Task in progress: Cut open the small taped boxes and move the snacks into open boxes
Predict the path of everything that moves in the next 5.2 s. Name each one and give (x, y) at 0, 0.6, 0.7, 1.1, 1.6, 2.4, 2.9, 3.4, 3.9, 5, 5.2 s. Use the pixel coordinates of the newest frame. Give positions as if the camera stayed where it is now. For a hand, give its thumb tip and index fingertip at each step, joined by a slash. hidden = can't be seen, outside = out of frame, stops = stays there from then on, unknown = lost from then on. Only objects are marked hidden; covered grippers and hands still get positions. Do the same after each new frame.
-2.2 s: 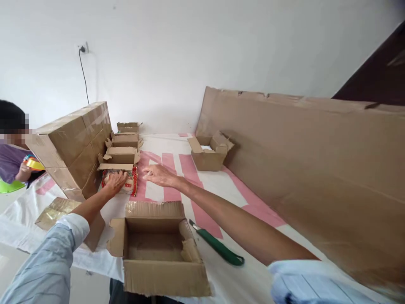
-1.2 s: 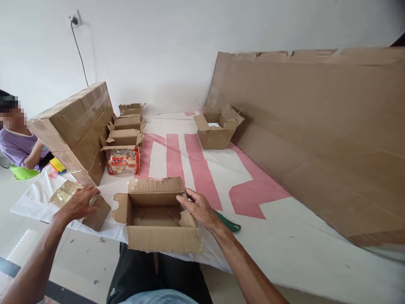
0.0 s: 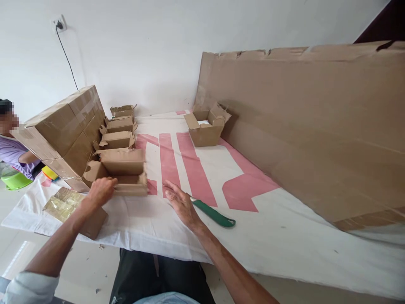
empty open cardboard box: (119, 175) (110, 172) (109, 171) (111, 167) (113, 167) (114, 174) stops
small taped cardboard box: (75, 213) (75, 213) (75, 213) (75, 213) (75, 213) (75, 213) (79, 218) (138, 220) (142, 218) (143, 213) (143, 213)
left hand: (111, 189)/(114, 189) (103, 186)/(105, 185) (102, 183)/(102, 184) (105, 180)/(104, 181) (109, 176)/(110, 175) (120, 200)/(121, 182) (57, 200)/(56, 201) (106, 219)/(106, 209) (106, 221)/(110, 219) (111, 214)/(114, 214) (113, 214)/(114, 216)
right hand: (166, 190)/(162, 181) (158, 202)/(155, 191) (159, 203)/(156, 193) (163, 205)/(158, 199) (164, 203)/(159, 200) (164, 211)/(160, 208) (162, 214)/(159, 210) (162, 211)/(157, 202) (166, 207)/(159, 199) (165, 205)/(158, 198) (165, 203)/(158, 198)

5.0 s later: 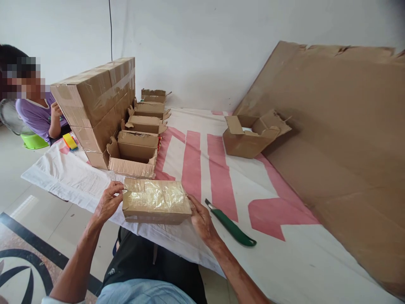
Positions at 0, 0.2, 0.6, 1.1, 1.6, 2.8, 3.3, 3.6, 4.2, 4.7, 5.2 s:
green utility knife: (230, 225) (230, 225) (230, 225) (230, 225) (230, 225) (227, 221) (200, 193) (163, 193) (155, 192) (155, 192) (235, 185)
left hand: (127, 193)/(130, 193) (129, 194)/(129, 196) (131, 196)/(136, 195) (134, 196)/(138, 193) (133, 198)/(137, 195) (135, 205)/(138, 197) (137, 209)/(140, 197) (137, 209)/(140, 198) (136, 210)/(141, 198) (133, 207)/(137, 197) (135, 205)/(140, 193)
right hand: (187, 199)/(177, 191) (187, 198)/(177, 191) (175, 197)/(168, 186) (138, 217)/(129, 211) (137, 219)/(126, 214) (226, 226)/(228, 227) (201, 191)/(198, 199) (164, 193)/(160, 196) (153, 192)/(158, 196) (154, 193)/(163, 191) (231, 185)/(232, 190)

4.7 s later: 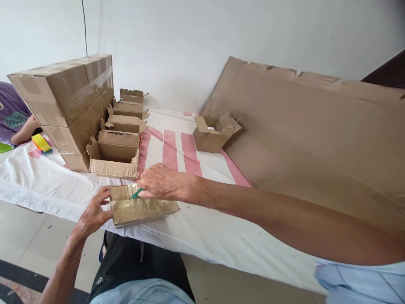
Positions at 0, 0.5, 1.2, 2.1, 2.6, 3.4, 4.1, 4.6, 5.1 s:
small taped cardboard box: (143, 206) (145, 203) (146, 199) (143, 201) (149, 204) (153, 203) (158, 197) (155, 199) (154, 199)
green utility knife: (140, 193) (209, 179) (214, 208) stops
left hand: (119, 211)/(122, 200) (120, 209)/(125, 195) (125, 206)/(125, 181) (118, 183)/(120, 185) (162, 200)/(159, 194) (177, 187)/(170, 195) (178, 206)/(178, 208) (177, 216)/(173, 220) (174, 213)/(168, 220)
right hand: (140, 194)/(148, 191) (206, 179)/(206, 184) (183, 200)/(178, 189) (172, 191)/(166, 190) (178, 189)/(172, 186) (168, 197)/(164, 190) (181, 196)/(171, 199) (175, 193)/(173, 202) (174, 195)/(188, 201)

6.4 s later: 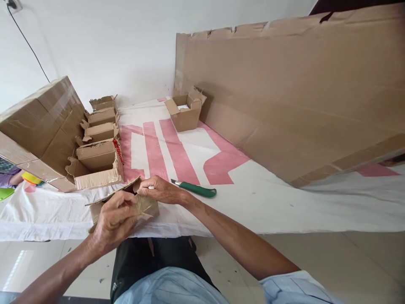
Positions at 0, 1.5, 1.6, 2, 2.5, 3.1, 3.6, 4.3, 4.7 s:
right hand: (135, 193)/(149, 197) (147, 213)/(137, 215) (148, 206)/(141, 210) (145, 197)/(149, 209) (139, 203)/(144, 200) (138, 202)/(140, 192) (139, 199)/(150, 207) (150, 195)/(157, 208) (141, 198)/(144, 207)

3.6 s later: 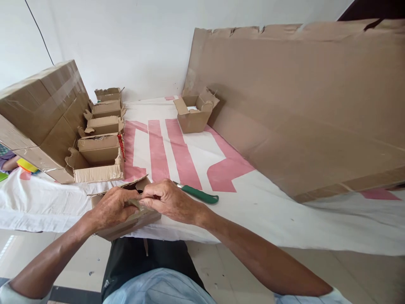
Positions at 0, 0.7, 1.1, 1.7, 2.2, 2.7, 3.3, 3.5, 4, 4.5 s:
small taped cardboard box: (126, 212) (128, 208) (128, 208) (134, 207) (135, 207) (139, 209) (144, 201) (147, 202) (152, 199) (155, 198)
green utility knife: (197, 194) (197, 194) (197, 194) (194, 190) (204, 201) (167, 226) (191, 241) (166, 224) (174, 226) (168, 219)
left hand: (131, 206)/(133, 212) (143, 207)/(147, 214) (147, 204)/(145, 198) (149, 189)/(144, 194) (149, 189)/(147, 194) (155, 191)/(148, 199) (152, 189)/(148, 196) (159, 191)/(154, 198) (159, 193)/(155, 201) (166, 189)/(161, 196)
right hand: (142, 199)/(154, 208) (156, 196)/(161, 210) (145, 198)/(148, 207) (185, 184)/(187, 182) (199, 205)/(196, 204) (167, 230)/(163, 228) (189, 243)/(183, 237) (170, 228)/(166, 222) (177, 230)/(174, 225) (171, 222)/(168, 216)

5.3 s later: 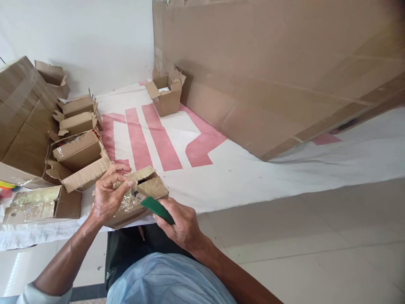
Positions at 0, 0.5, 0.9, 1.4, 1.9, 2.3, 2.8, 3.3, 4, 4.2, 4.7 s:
small taped cardboard box: (135, 199) (134, 201) (135, 202) (133, 201) (126, 203) (121, 206) (113, 215) (110, 219) (106, 220) (107, 219) (105, 223)
green utility knife: (158, 209) (178, 203) (165, 207) (187, 183) (199, 197) (199, 197) (199, 197) (199, 197) (199, 197) hidden hidden
scrap of clear tape: (132, 185) (139, 181) (139, 180) (126, 180) (118, 227) (86, 205) (79, 235) (89, 247) (89, 228) stops
left hand: (134, 181)/(131, 188) (143, 178)/(139, 184) (136, 171)/(134, 177) (130, 175)/(124, 179) (114, 216)/(115, 216) (83, 207)/(82, 205) (77, 237)/(76, 231) (85, 247)/(85, 241) (98, 229)/(91, 222) (99, 226)/(93, 218) (85, 247)/(91, 221)
right hand: (158, 214)/(154, 206) (181, 200)/(171, 210) (161, 206)/(168, 220) (187, 184)/(188, 184) (143, 202)/(140, 190) (138, 200)/(147, 206) (115, 216)/(117, 217) (98, 212)/(111, 207) (91, 209)/(92, 206) (91, 225)/(99, 223) (85, 224)/(106, 223)

